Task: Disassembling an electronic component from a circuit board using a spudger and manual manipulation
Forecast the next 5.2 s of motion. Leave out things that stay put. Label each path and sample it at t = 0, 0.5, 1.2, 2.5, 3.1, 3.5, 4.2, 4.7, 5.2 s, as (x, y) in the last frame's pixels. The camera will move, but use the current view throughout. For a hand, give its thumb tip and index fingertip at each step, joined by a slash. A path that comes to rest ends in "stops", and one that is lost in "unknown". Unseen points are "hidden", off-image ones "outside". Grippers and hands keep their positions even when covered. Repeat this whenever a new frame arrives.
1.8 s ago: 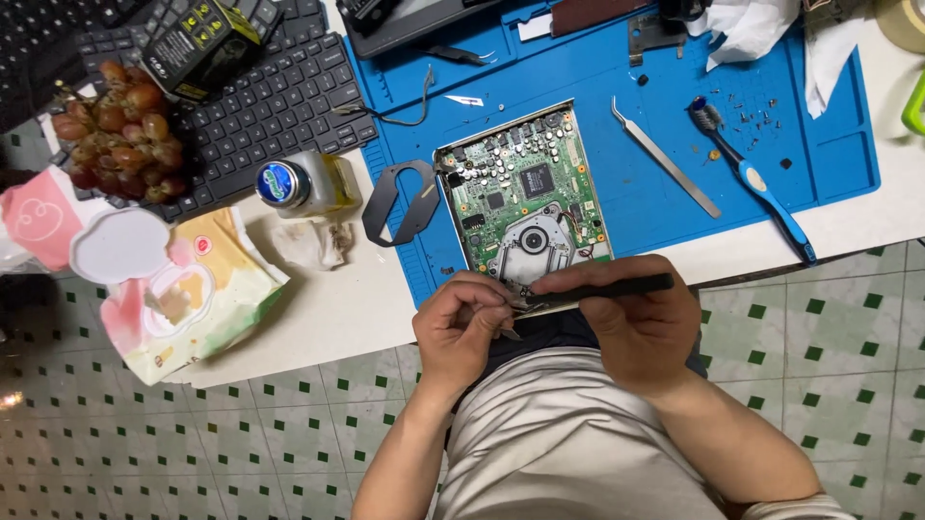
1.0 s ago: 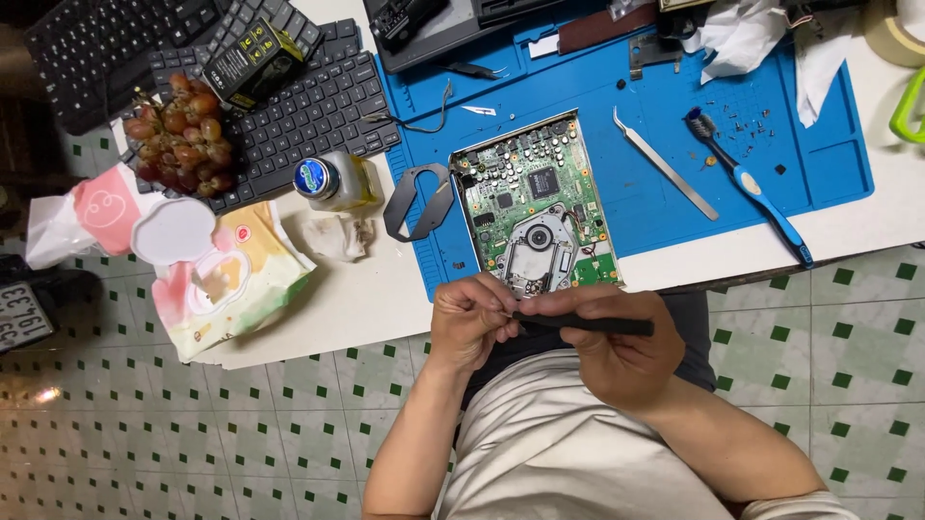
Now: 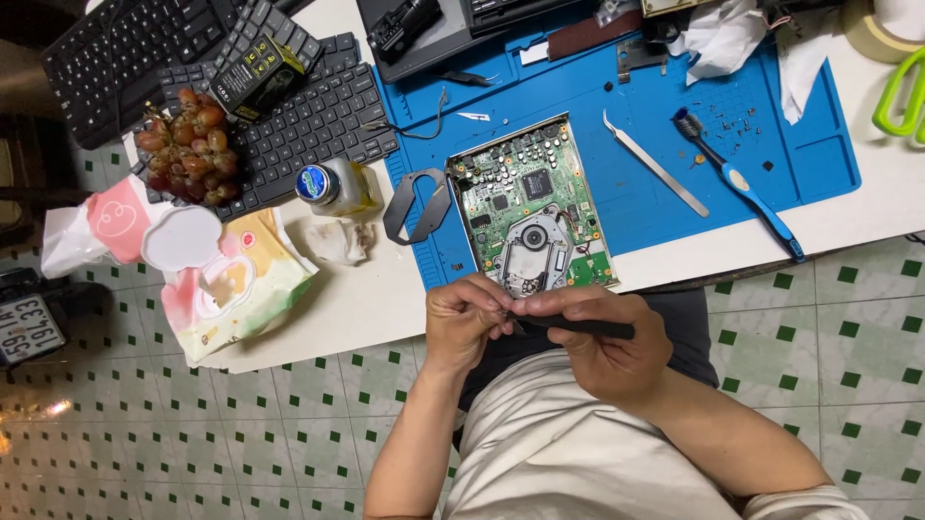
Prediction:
black precision screwdriver: (575, 326) (572, 306) (577, 282) (584, 251) (596, 246) (544, 258) (530, 270) (525, 271) (520, 271)
left hand: (501, 310)/(493, 310) (502, 300)/(494, 303) (503, 302)/(493, 304) (523, 281)/(513, 281) (501, 300)/(498, 295) (527, 335)/(525, 312) stops
right hand: (553, 328)/(568, 315) (558, 311)/(573, 299) (573, 282)/(582, 274) (578, 251)/(643, 218) (585, 250)/(661, 212) (545, 271)/(574, 241) (529, 282)/(543, 256) (525, 283)/(531, 263) (517, 281)/(518, 266)

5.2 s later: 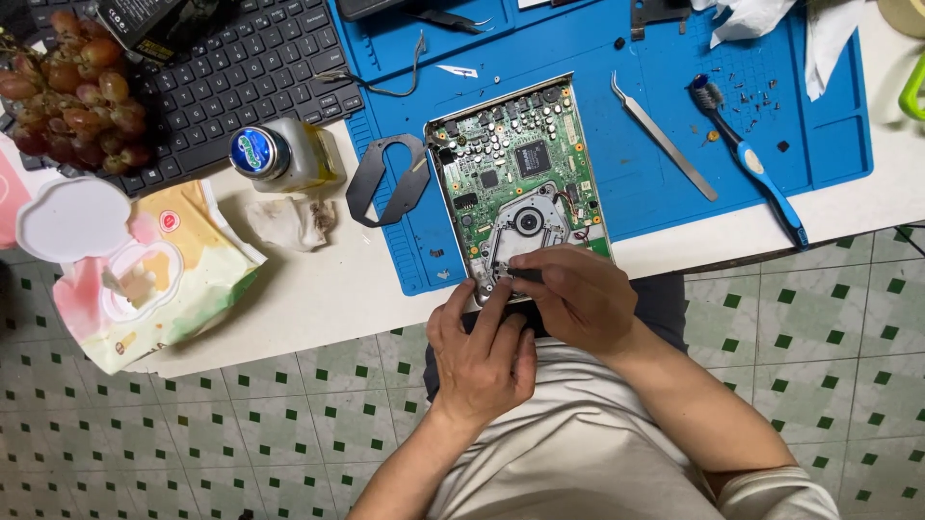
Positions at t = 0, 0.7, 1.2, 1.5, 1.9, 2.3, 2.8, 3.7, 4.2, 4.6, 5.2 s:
black precision screwdriver: (529, 274) (530, 276) (510, 275) (513, 286) (505, 286) (497, 291) (511, 280) (510, 291) (540, 271) (667, 237) (555, 237)
left hand: (527, 335)/(522, 320) (529, 335)/(524, 323) (526, 335)/(522, 324) (524, 334)/(520, 322) (519, 335)/(516, 323) (518, 335)/(515, 323) (520, 337)/(515, 327) (517, 343)/(515, 322) (520, 339)/(514, 335) (528, 352)/(525, 342) (485, 400)/(493, 395)
right hand: (520, 282)/(531, 272) (515, 289)/(530, 266) (517, 285)/(509, 274) (521, 295)/(501, 291) (510, 299)/(494, 291) (501, 300)/(481, 296) (507, 288)/(524, 286) (511, 299)/(491, 277) (523, 271)/(520, 263) (639, 241)/(702, 210) (529, 255)/(536, 205)

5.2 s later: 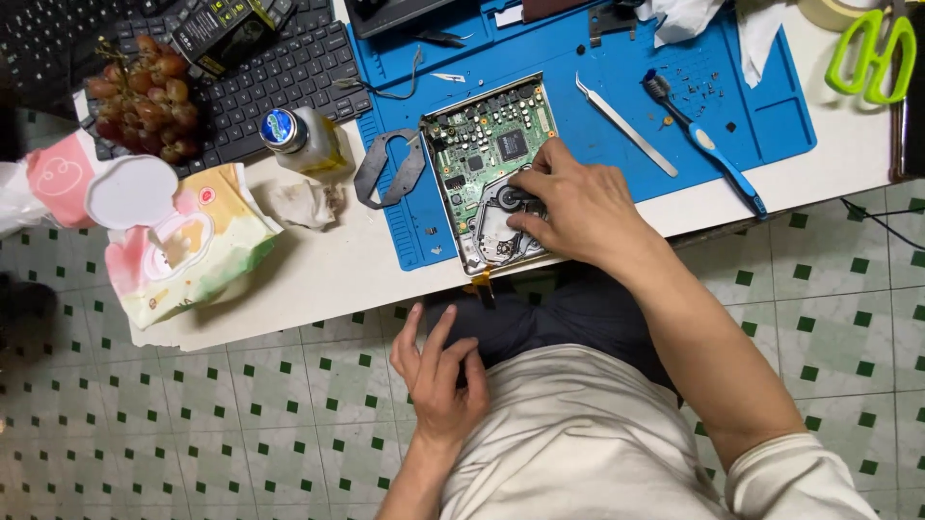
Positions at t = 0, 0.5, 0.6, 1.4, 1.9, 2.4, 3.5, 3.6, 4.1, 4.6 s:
black precision screwdriver: (532, 207) (531, 197) (529, 197) (631, 177) (697, 166) (691, 164) (678, 161) (676, 157) (673, 168) (674, 130)
left hand: (468, 349)/(476, 345) (395, 328)/(389, 314) (392, 309)/(383, 293) (433, 244)/(423, 236) (439, 248)/(427, 238) (439, 245)/(433, 237) (433, 245)/(434, 250) (432, 245)/(431, 249) stops
right hand: (509, 223)/(514, 179) (509, 207)/(516, 175) (508, 210)/(515, 176) (614, 150)/(612, 143) (681, 137)/(679, 129) (669, 135)/(666, 130) (655, 129)/(647, 128) (654, 136)/(652, 130) (654, 140)/(649, 139) (660, 129)/(669, 92)

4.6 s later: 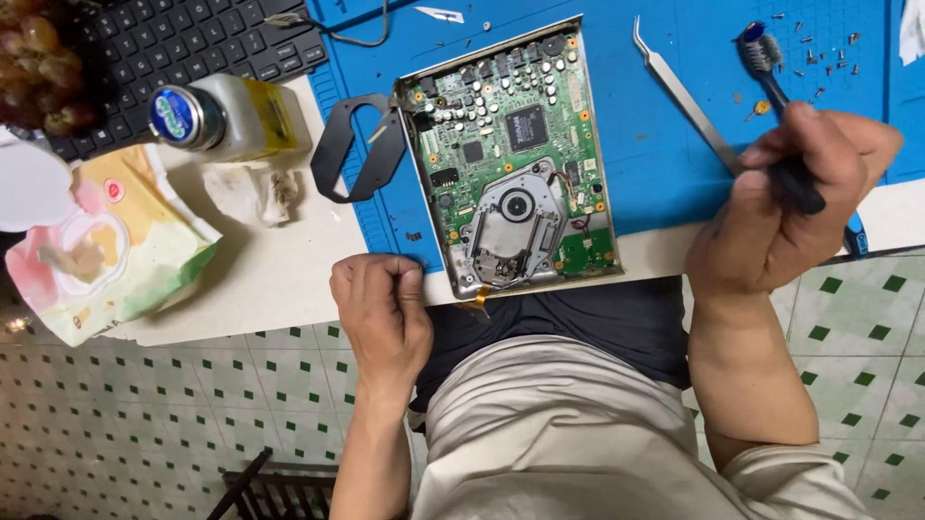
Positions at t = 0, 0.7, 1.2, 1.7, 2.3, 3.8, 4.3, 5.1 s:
black precision screwdriver: (788, 181) (780, 251) (751, 331) (637, 429) (513, 437) (488, 442) (579, 406) (555, 385)
small metal clip: (419, 269) (419, 269) (419, 269) (419, 269) (419, 269) (419, 269) (425, 270) (466, 299)
left hand: (407, 269)/(414, 279) (382, 293)/(398, 298) (377, 300)/(393, 302) (375, 308)/(387, 311) (433, 372)/(438, 386) (457, 388)/(458, 390) (414, 280)/(413, 268) (453, 308)/(453, 301)
right hand: (765, 178)/(794, 111) (766, 217)/(836, 199) (751, 281)/(819, 299) (635, 359)/(616, 364) (491, 390)/(471, 382) (467, 425)/(460, 396) (549, 353)/(548, 365) (523, 356)/(523, 346)

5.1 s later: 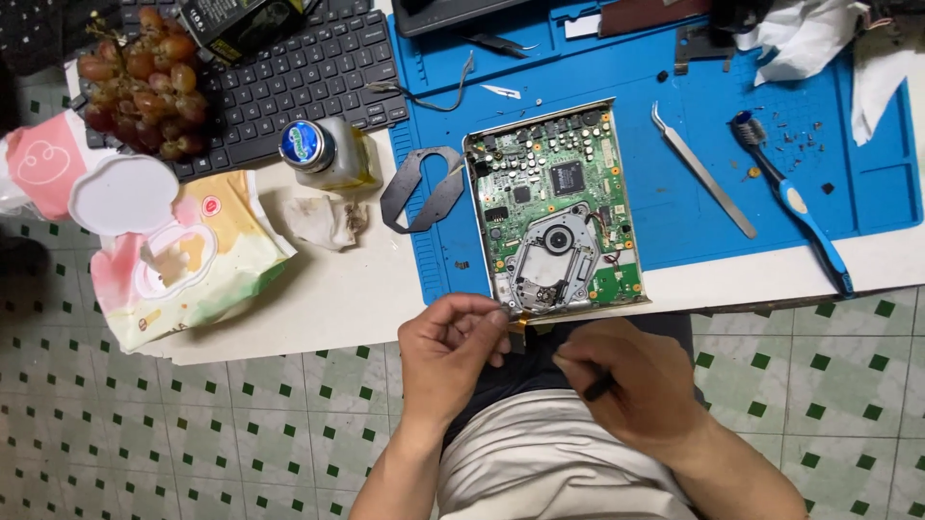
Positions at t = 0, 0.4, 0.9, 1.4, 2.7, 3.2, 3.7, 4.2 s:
black precision screwdriver: (597, 384) (590, 357) (595, 362) (614, 367) (611, 372) (639, 366) (650, 348) (646, 334)
small metal clip: (509, 313) (535, 326) (547, 336) (561, 332) (576, 338) (583, 345) (584, 342) (580, 350)
left hand: (502, 315)/(502, 309) (525, 332)/(487, 310) (546, 348)/(505, 334) (557, 352)/(524, 339) (577, 366)/(568, 370) (588, 370)/(572, 396) (583, 368)/(568, 387) (584, 365)/(559, 380)
right hand: (567, 359)/(567, 349) (561, 342)/(558, 330) (567, 342)/(559, 329) (581, 340)/(574, 330) (597, 343)/(587, 335) (595, 350)/(591, 342) (592, 347)/(596, 343) (588, 351)/(583, 347)

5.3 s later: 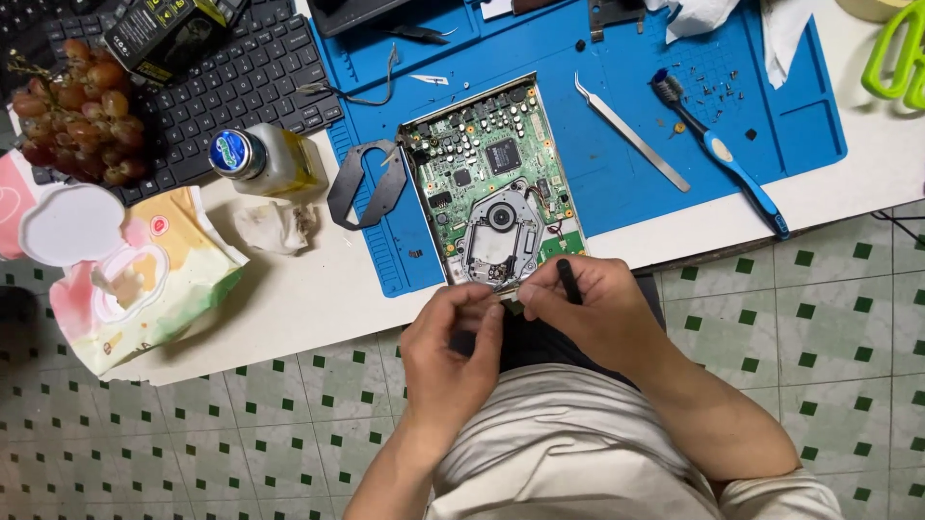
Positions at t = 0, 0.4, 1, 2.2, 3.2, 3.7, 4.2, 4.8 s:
black precision screwdriver: (569, 283) (578, 301) (561, 322) (558, 320) (589, 310) (681, 229) (667, 174) (661, 179)
small metal clip: (513, 296) (526, 309) (515, 325) (514, 326) (503, 289) (476, 275) (481, 270) (499, 260)
left hand: (494, 307)/(485, 292) (501, 322)/(491, 315) (513, 327)/(511, 325) (499, 329)/(507, 330) (494, 289)/(498, 295) (465, 268)/(466, 271) (467, 270)/(474, 272) (488, 263)/(495, 267)
right hand: (525, 286)/(520, 294) (536, 305)/(537, 319) (524, 325)/(524, 333) (520, 326)/(520, 336) (559, 315)/(546, 302) (667, 241)/(656, 197) (663, 186)/(645, 148) (655, 195)/(636, 155)

